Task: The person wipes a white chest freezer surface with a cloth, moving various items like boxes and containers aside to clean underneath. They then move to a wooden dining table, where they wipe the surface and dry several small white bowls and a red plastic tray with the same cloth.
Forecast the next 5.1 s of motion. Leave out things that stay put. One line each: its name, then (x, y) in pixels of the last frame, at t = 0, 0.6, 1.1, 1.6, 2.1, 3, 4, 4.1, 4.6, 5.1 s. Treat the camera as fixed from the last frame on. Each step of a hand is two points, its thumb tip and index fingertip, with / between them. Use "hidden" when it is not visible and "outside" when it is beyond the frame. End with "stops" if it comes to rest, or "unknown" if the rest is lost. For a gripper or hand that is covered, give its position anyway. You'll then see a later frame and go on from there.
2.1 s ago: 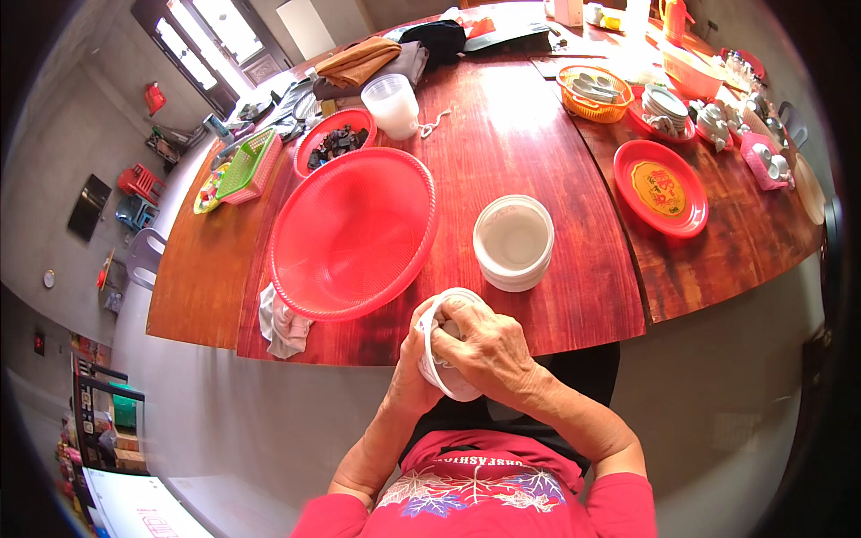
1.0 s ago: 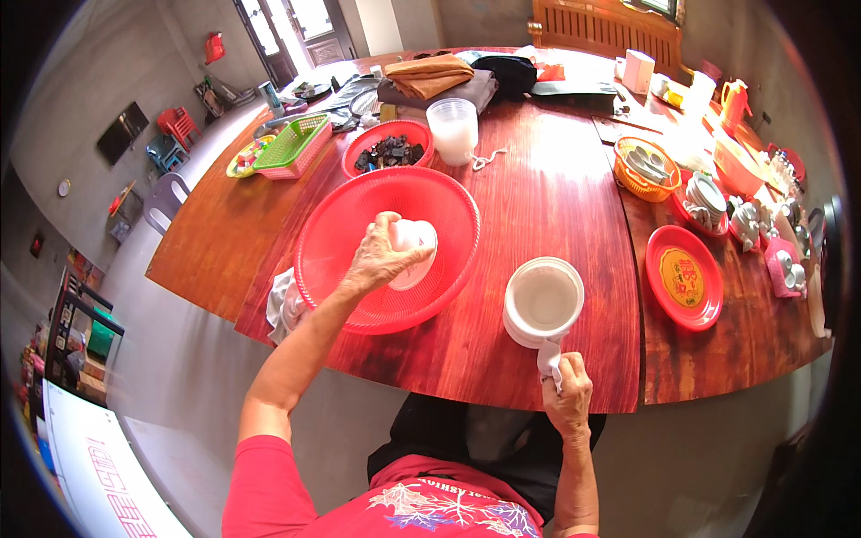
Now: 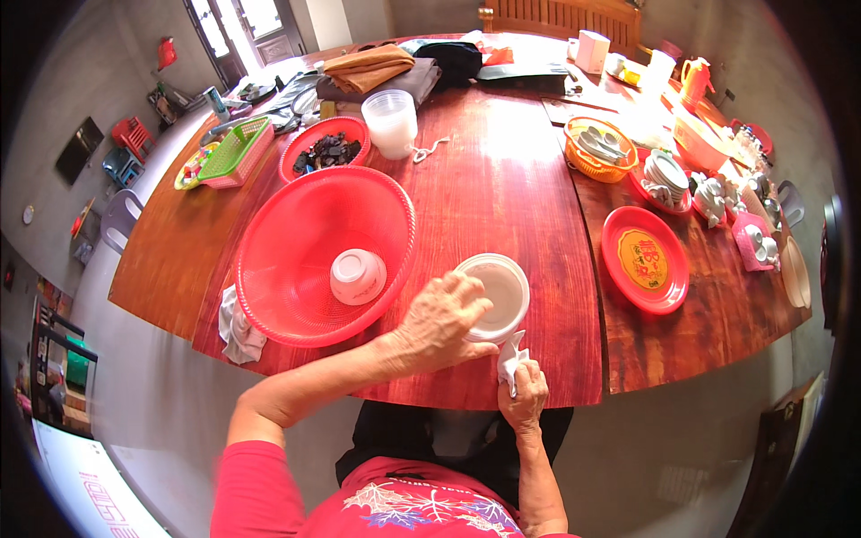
small white bowl with pink flowers: (492, 293) (483, 292) (476, 286) (459, 249) (438, 392) (433, 400) (443, 401) (433, 399) (416, 404) (424, 367)
white wiping cloth: (511, 360) (510, 359) (488, 354) (473, 328) (455, 362) (438, 373) (454, 353) (444, 355) (417, 373) (380, 406)
left hand: (486, 338)/(486, 304) (495, 330)/(487, 325) (488, 319)/(489, 311) (472, 294)/(474, 283) (430, 378)/(445, 361) (435, 413)/(441, 387) (445, 431)/(451, 404) (451, 428)/(453, 394) (438, 430)/(438, 392) (430, 422)/(425, 375)
right hand: (509, 378)/(513, 372) (507, 376)/(512, 369) (483, 368)/(489, 362) (473, 332)/(475, 310) (438, 397)/(464, 370) (444, 389)/(446, 374) (453, 358)/(447, 350) (443, 367)/(440, 355) (422, 385)/(428, 373) (391, 415)/(388, 401)

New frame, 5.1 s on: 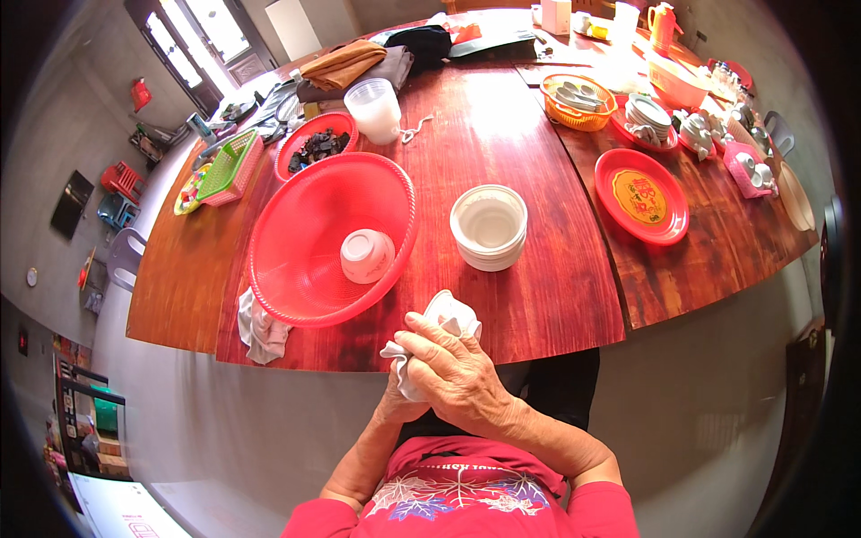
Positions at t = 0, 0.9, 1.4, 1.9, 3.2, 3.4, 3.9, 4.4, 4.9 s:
small white bowl with pink flowers: (445, 323) (438, 325) (433, 327) (444, 325) (462, 360) (478, 365) (437, 369) (432, 312) (451, 349)
white wiping cloth: (408, 363) (454, 356) (448, 327) (444, 357) (489, 323) (482, 333) (427, 360) (444, 322) (441, 325)
left hand: (461, 379)/(448, 331) (461, 374)/(448, 321) (424, 333)/(434, 308) (407, 324)/(437, 309) (448, 380)/(458, 348) (465, 401)/(477, 358) (464, 398)/(455, 346) (421, 341)/(437, 306) (427, 349)/(445, 313)
right hand: (420, 372)/(415, 356) (456, 350)/(456, 332) (461, 340)/(463, 316) (451, 368)/(441, 343) (483, 312)/(464, 314) (482, 339)/(472, 327) (444, 352)/(428, 333) (452, 328)/(449, 299) (441, 319)/(431, 304)

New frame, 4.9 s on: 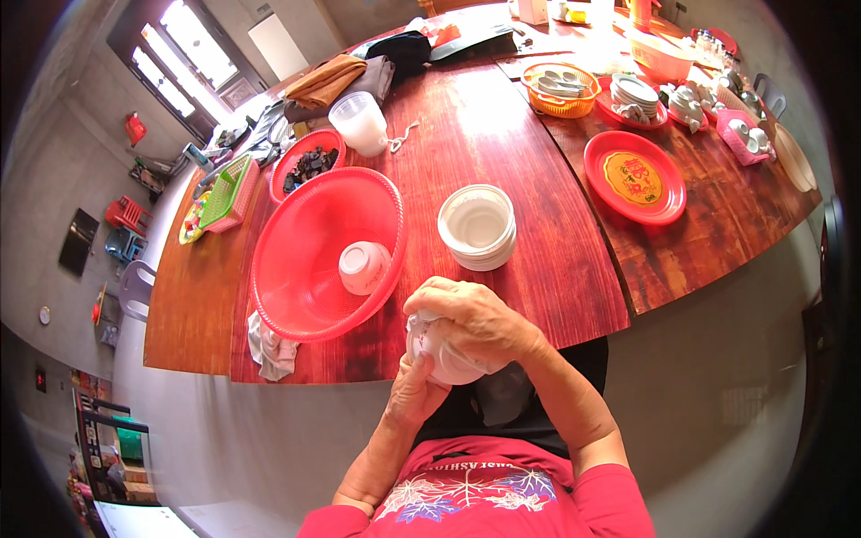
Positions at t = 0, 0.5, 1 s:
small white bowl with pink flowers: (447, 352) (425, 312) (451, 328)
white wiping cloth: (430, 331) (456, 302) (502, 269)
left hand: (420, 355)/(439, 318) (376, 320)/(419, 293) (421, 324)/(448, 304)
right hand: (431, 324)/(419, 311) (444, 342)/(468, 286) (511, 278)/(510, 256)

